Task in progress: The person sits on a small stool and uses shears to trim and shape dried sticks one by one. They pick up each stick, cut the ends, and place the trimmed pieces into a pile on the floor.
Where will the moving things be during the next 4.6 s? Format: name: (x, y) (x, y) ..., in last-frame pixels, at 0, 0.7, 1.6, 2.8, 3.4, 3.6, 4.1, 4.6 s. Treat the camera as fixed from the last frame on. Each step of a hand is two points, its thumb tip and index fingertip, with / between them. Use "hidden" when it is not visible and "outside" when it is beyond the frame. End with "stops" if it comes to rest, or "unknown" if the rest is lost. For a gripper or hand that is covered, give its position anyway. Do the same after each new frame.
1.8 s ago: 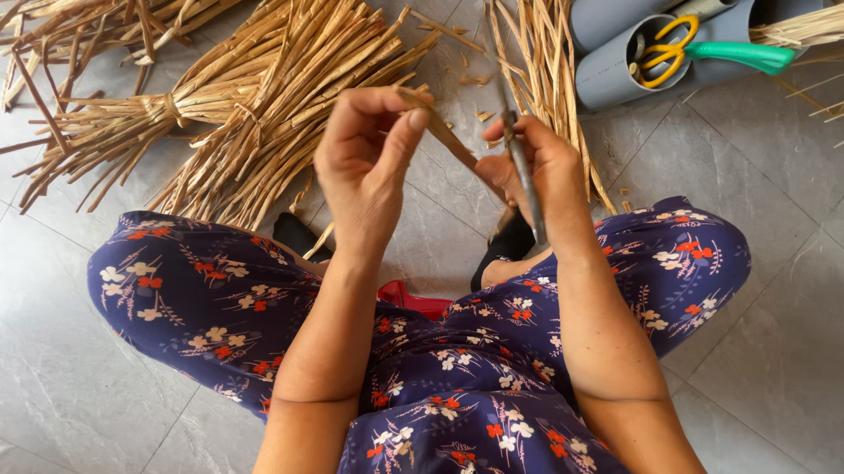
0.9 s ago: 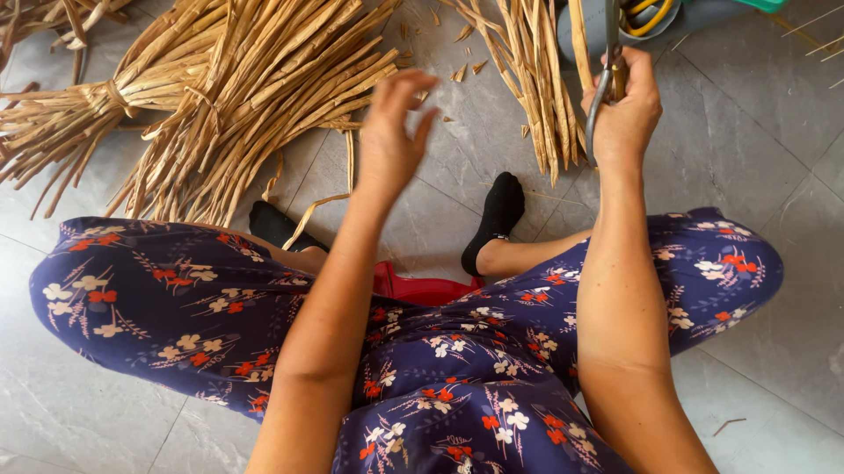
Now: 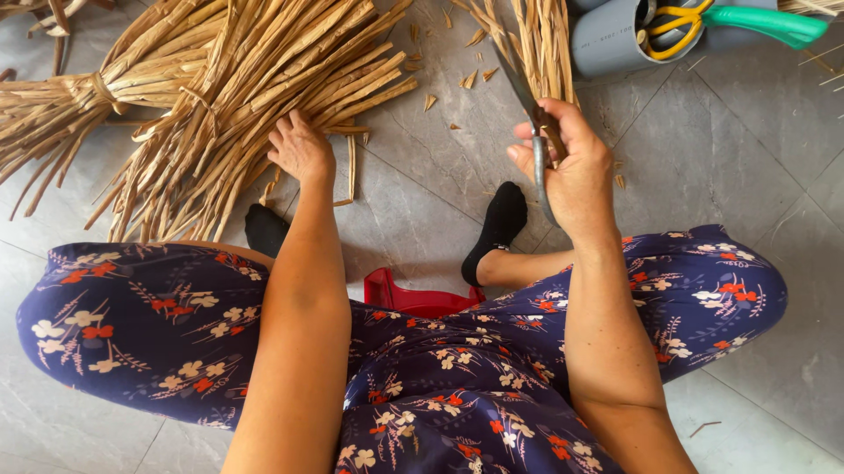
large metal shears: (535, 121) (644, 79) (553, 172) (477, 186) (475, 176) (473, 164) (558, 140) (642, 76)
dried tan stalk: (323, 120) (457, 122) (475, 179) (453, 245) (452, 236) (449, 232) (512, 231) (597, 60)
left hand: (308, 117)/(294, 104) (452, 128)/(448, 123) (466, 188)/(454, 170) (429, 171)/(430, 160) (438, 161)/(434, 152) (431, 156)/(427, 147) (561, 298)/(563, 293) (504, 178)/(512, 165)
right hand: (510, 150)/(535, 105) (570, 103)/(615, 63) (476, 213)/(516, 148) (431, 238)/(465, 170) (434, 225)/(465, 160) (436, 218)/(460, 160) (547, 193)/(513, 154) (597, 112)/(628, 80)

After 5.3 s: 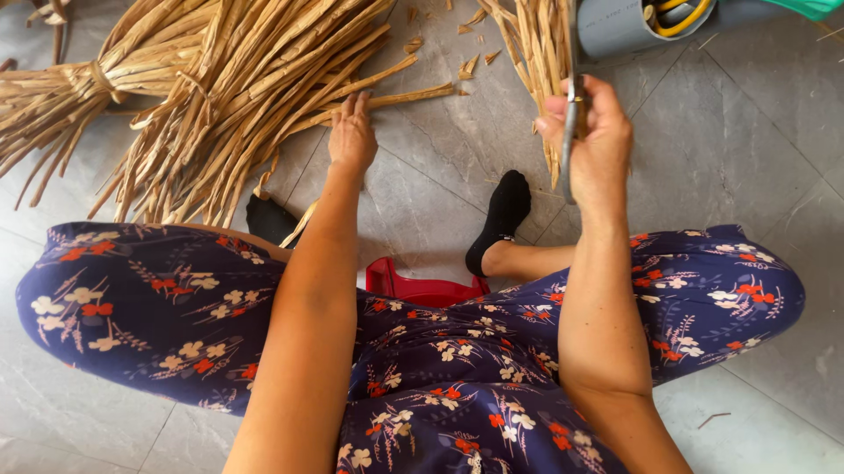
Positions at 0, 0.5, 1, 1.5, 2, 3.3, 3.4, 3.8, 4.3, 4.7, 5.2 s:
large metal shears: (574, 90) (575, 74) (659, 96) (549, 156) (600, 172) (492, 156) (490, 155) (485, 157) (479, 155) (528, 134) (774, 165)
long bent dried stalk: (356, 105) (379, 99) (522, 206) (480, 285) (489, 295) (466, 288) (466, 288) (459, 289) (459, 291) (475, 277) (592, 211)
left hand: (368, 120)/(366, 70) (414, 87)/(401, 83) (504, 185)/(511, 154) (491, 177)/(489, 145) (502, 183)/(500, 164) (451, 142)/(445, 142) (451, 141)/(446, 141) (445, 142)/(444, 142) (443, 142)/(439, 146) (453, 148)/(440, 143) (550, 207)/(552, 173)
right hand: (541, 120)/(566, 82) (528, 105)/(555, 64) (562, 137)/(615, 74) (473, 188)/(518, 134) (512, 185)/(571, 137) (441, 216)/(483, 138) (441, 215)/(479, 141) (440, 215)/(475, 146) (439, 213)/(466, 151) (478, 185)/(495, 137) (689, 155)/(755, 121)

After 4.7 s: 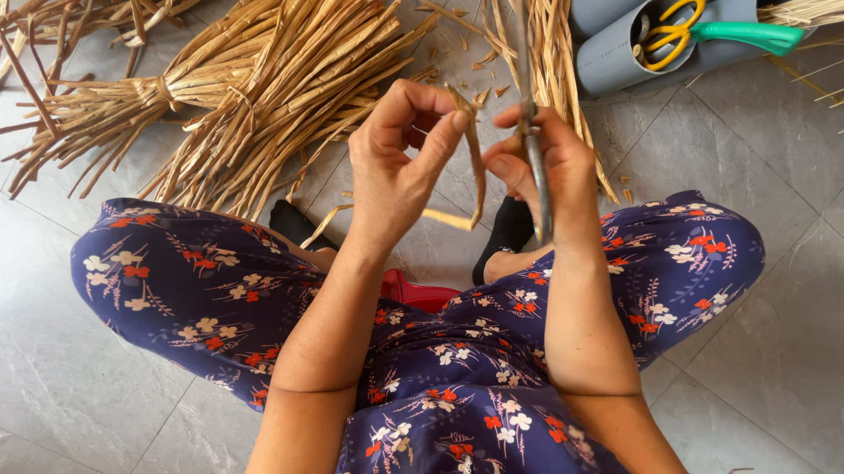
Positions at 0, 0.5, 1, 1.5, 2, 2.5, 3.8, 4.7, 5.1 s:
large metal shears: (529, 118) (741, 146) (772, 189) (610, 197) (614, 170) (625, 91) (514, 152) (501, 159) (497, 155)
long bent dried stalk: (479, 198) (581, 167) (689, 101) (580, 126) hidden hidden hidden hidden hidden
dried tan stalk: hidden hidden hidden (372, 108) (354, 125) (459, 127) (469, 187) (478, 221) (476, 222)
left hand: (464, 116)/(454, 115) (549, 196)/(551, 165) (394, 64)/(383, 33) (358, 91)/(352, 75) (346, 116)/(341, 109) (452, 140)/(451, 137) (471, 145)/(468, 128) (471, 143)/(467, 141) (475, 146)/(471, 144)
right hand: (485, 162)/(500, 123) (668, 139)/(721, 111) (769, 156)/(776, 136) (616, 169)/(606, 161) (609, 136)/(612, 136) (572, 100)/(598, 80) (471, 215)/(512, 124) (458, 210)/(495, 146) (457, 210)/(492, 141)

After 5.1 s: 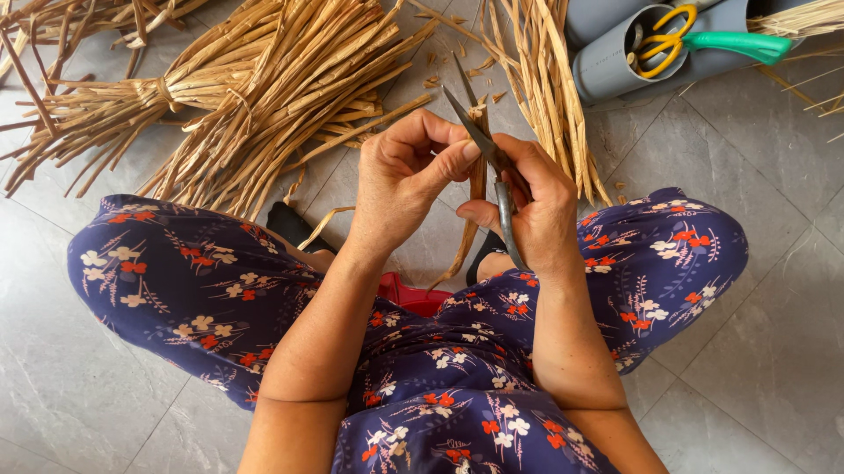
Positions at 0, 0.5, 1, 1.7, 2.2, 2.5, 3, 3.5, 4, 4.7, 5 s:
large metal shears: (493, 155) (491, 152) (576, 119) (616, 142) (578, 140) (579, 117) (580, 115) (542, 137) (489, 149) stops
dried tan stalk: (472, 221) (460, 204) (508, 107) hidden hidden hidden hidden hidden hidden hidden hidden
dried tan stalk: (359, 130) (359, 130) (359, 130) (364, 118) (365, 143) (424, 119) (502, 160) (470, 172) (472, 178) stops
left hand: (471, 146)/(468, 144) (466, 135)/(456, 134) (543, 221)/(557, 216) (387, 101)/(384, 90) (369, 141)/(360, 125) (427, 123)/(423, 113) (474, 153)/(480, 130) (465, 134)/(466, 124) (453, 125)/(449, 119) (451, 124)/(446, 124) (459, 128)/(453, 132)
right hand: (453, 209)/(488, 142) (457, 199)/(478, 147) (540, 155)/(539, 132) (590, 155)/(618, 126) (555, 124)/(576, 111) (546, 110)/(578, 86) (512, 136)/(551, 102) (478, 184)/(524, 125) (443, 201)/(487, 131) (441, 202)/(474, 141) (444, 204)/(476, 141)

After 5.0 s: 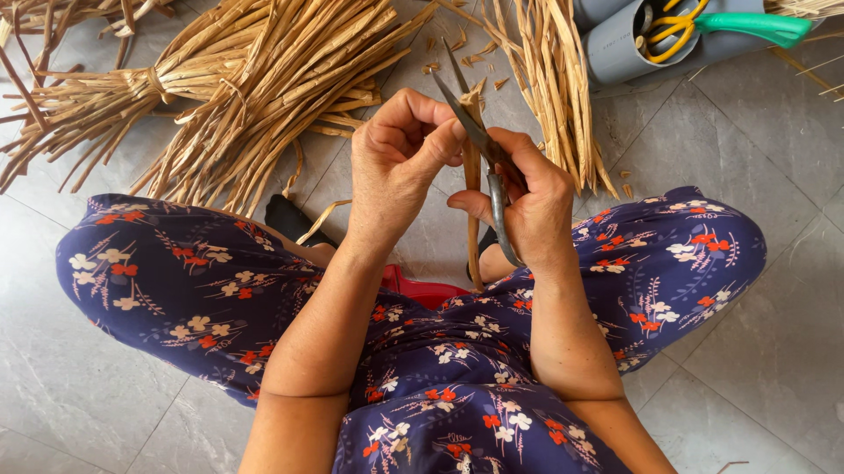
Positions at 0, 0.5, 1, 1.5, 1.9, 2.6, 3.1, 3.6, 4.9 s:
large metal shears: (487, 147) (480, 143) (582, 113) (603, 115) (610, 132) (580, 106) (539, 102) (664, 86) (613, 132)
dried tan stalk: (472, 182) (464, 177) (504, 128) hidden hidden hidden hidden hidden hidden
long crooked dried stalk: hidden hidden hidden hidden hidden (326, 104) (345, 106) (473, 156) (503, 149)
left hand: (459, 122)/(454, 126) (451, 113)/(446, 114) (556, 248)/(567, 241) (491, 180)/(495, 170) (431, 139)/(426, 124) (331, 111)/(315, 87) (350, 93)/(347, 97) (465, 163)/(464, 148) (501, 157)/(498, 148)
right hand: (445, 201)/(478, 135) (446, 193)/(474, 138) (545, 156)/(536, 130) (583, 132)/(604, 109) (603, 133)/(619, 124) (542, 133)/(567, 98) (497, 130)/(518, 99) (575, 106)/(621, 69) (519, 170)/(564, 104)

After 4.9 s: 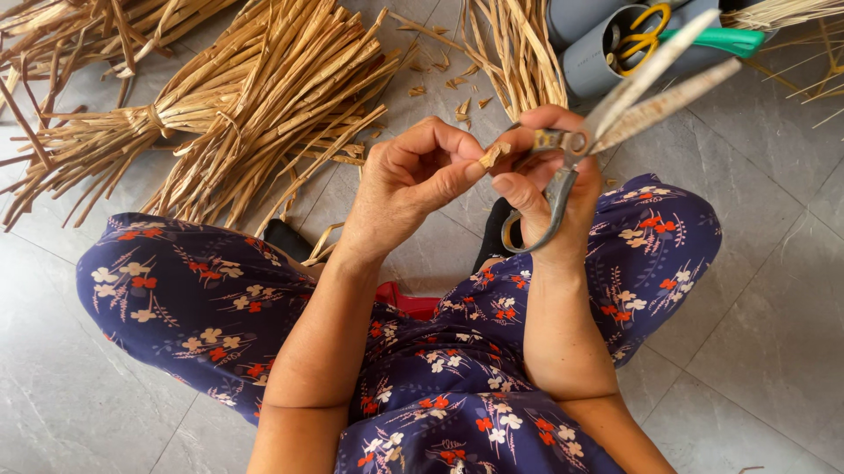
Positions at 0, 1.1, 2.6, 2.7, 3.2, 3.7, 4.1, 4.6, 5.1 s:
large metal shears: (580, 142) (461, 153) (461, 147) (482, 135) (525, 166) (656, 147) (625, 122) (586, 115) (497, 124)
long crooked dried stalk: (481, 163) (431, 204) (435, 211) (421, 197) (442, 190) (582, 114) (589, 89) hidden hidden
thin dried stalk: (320, 161) (320, 161) (320, 161) (320, 161) (320, 161) (320, 161) (320, 161) (320, 161) (320, 186)
left hand: (479, 170)/(477, 162) (426, 128)/(426, 121) (420, 119)/(417, 120) (420, 121)/(415, 120) (582, 274)/(587, 271) (552, 220)/(556, 208) (464, 182)/(463, 173) (364, 137)/(339, 110) (358, 167)/(347, 160)
right hand: (497, 182)/(535, 119) (422, 214)/(460, 135) (430, 194)/(452, 150) (456, 167)/(458, 148) (544, 200)/(528, 168) (610, 174)/(635, 146) (593, 126)/(617, 95) (558, 129)/(587, 104) (477, 153)/(493, 115)

